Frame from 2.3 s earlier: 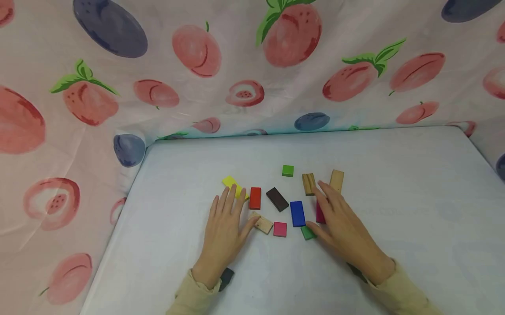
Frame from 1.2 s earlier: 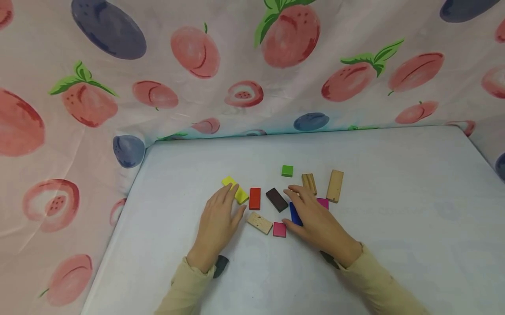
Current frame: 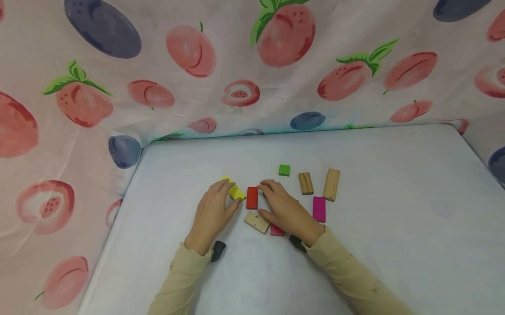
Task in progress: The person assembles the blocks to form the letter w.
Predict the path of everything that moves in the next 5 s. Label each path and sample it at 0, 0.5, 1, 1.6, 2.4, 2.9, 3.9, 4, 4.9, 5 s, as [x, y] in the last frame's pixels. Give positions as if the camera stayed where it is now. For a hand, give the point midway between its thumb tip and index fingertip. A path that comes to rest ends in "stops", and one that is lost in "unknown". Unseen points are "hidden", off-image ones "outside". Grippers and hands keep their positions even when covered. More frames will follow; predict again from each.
yellow rectangular block: [233, 189] [233, 189] [233, 187] [233, 184] [234, 180] stops
red rectangular block: [252, 198] [252, 198] [252, 198] [252, 199] [250, 203] [246, 204] stops
right hand: [260, 200] [255, 201] [254, 202] [255, 204] [252, 206] [249, 206] [246, 205] [246, 205] [251, 211] [253, 212]

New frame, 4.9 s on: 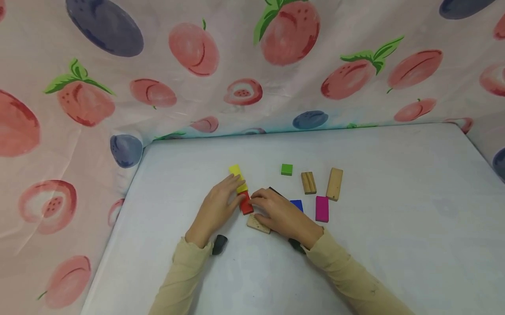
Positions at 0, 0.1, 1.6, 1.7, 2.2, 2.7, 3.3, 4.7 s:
pink square block: hidden hidden [279, 225] [279, 225] [279, 222] [278, 217] [273, 213] [257, 216]
left hand: [246, 189] [248, 192] [250, 204] stops
right hand: [254, 210] [255, 212] [277, 226] [278, 227] [278, 225] [276, 220] [272, 215] [256, 220]

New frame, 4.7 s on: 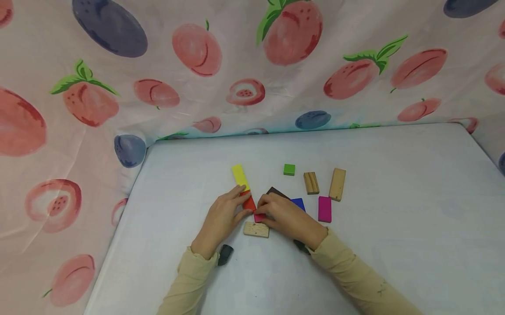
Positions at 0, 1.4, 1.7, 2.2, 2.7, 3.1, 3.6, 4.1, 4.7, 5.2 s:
dark brown rectangular block: [277, 193] [277, 201] [277, 200] [276, 199] [277, 200] [276, 200] [272, 198] [268, 196] stops
right hand: [259, 220] [270, 207] [272, 203] [273, 200] [273, 200] [273, 200] [270, 197] [266, 197] stops

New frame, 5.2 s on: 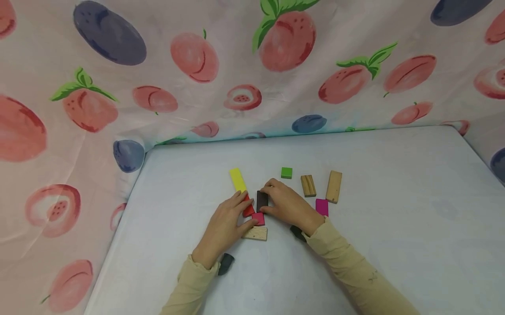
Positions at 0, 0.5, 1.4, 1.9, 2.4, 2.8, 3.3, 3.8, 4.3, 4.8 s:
pale speckled wooden block: [255, 233] [255, 233] [254, 231] [254, 232] [255, 233] [256, 231] [261, 224] [268, 209] [273, 197] [276, 188]
right hand: [262, 202] [261, 212] [257, 234] [258, 234] [259, 236] [261, 233] [266, 225] [273, 211] [278, 200] [280, 190]

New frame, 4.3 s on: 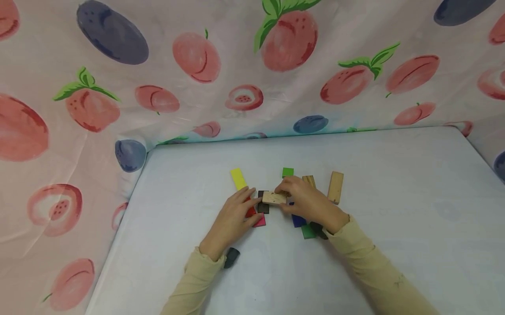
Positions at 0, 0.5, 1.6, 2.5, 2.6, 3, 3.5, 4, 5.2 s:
pale speckled wooden block: [275, 198] [277, 188] [274, 186] [273, 182] [273, 182] [271, 179] stops
right hand: [280, 200] [281, 191] [270, 186] [271, 182] [270, 181] [269, 179] [268, 180] [267, 181] [283, 172]

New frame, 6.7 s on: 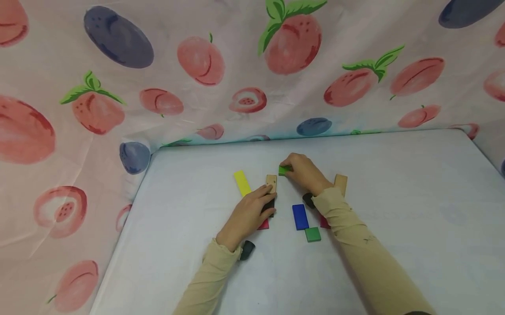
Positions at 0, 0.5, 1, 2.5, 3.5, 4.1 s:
striped wooden block: hidden hidden hidden [313, 188] [308, 188] [294, 186]
right hand: [284, 169] [279, 171] [278, 171] [307, 187] [306, 189] [293, 187]

